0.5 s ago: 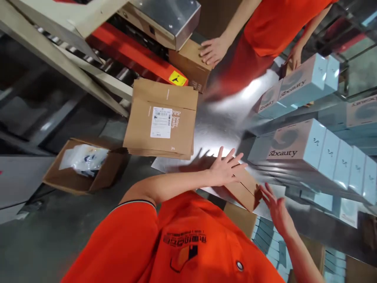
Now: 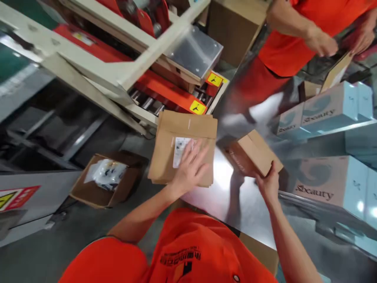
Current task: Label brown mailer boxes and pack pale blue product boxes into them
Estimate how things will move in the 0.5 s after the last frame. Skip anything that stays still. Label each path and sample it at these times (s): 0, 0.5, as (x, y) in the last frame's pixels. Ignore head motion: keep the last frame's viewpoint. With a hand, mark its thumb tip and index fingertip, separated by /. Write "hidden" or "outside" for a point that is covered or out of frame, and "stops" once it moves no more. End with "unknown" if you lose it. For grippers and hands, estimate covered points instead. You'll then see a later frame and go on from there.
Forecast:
brown mailer box: (253, 156) (213, 93)
left hand: (205, 165)/(207, 149) (161, 169)/(151, 157)
right hand: (253, 170)/(272, 160) (219, 105)/(237, 93)

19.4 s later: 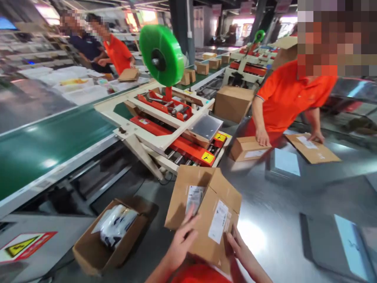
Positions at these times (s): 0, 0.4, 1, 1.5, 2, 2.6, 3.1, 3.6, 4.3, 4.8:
brown mailer box: (215, 220) outside outside (285, 261) (285, 251) (270, 250) (287, 269) (291, 267) (272, 200) (219, 146)
pale blue product box: (345, 245) (345, 245) (345, 245) (345, 245) (345, 245) (336, 247) outside (302, 279) hidden hidden
brown mailer box: (187, 197) (187, 197) (187, 197) (187, 197) (187, 197) (187, 197) (187, 197) (187, 197) (194, 201) (197, 205)
left hand: (196, 230)/(200, 214) outside (268, 228)/(264, 224) (272, 228)/(251, 194) (254, 267)/(246, 224) (242, 210)/(243, 205) (265, 215)/(267, 213) outside/(297, 255) (219, 195)/(219, 184) (175, 214)/(170, 205)
right hand: (231, 229)/(233, 219) (308, 240)/(308, 219) outside/(372, 274) (312, 281)/(298, 262) (317, 240)/(304, 237) (337, 257)/(341, 242) outside (311, 281)/(297, 252) (280, 219)/(290, 204) (222, 155)/(231, 144)

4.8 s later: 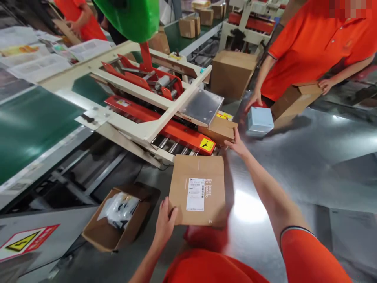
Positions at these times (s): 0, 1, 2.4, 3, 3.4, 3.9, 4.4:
brown mailer box: (198, 191) outside (274, 235) (284, 245) (286, 247) (282, 250) (279, 252)
pale blue product box: outside outside outside (312, 214) (296, 204) (298, 202) (306, 242)
left hand: (174, 208)/(169, 198) outside/(282, 255) (256, 208)/(254, 193) (264, 214)/(262, 199) (264, 214)/(262, 199) unknown
right hand: (224, 141)/(233, 126) outside outside/(296, 271) (338, 246)/(331, 230) (314, 228)/(312, 229) (304, 222)/(305, 218) outside

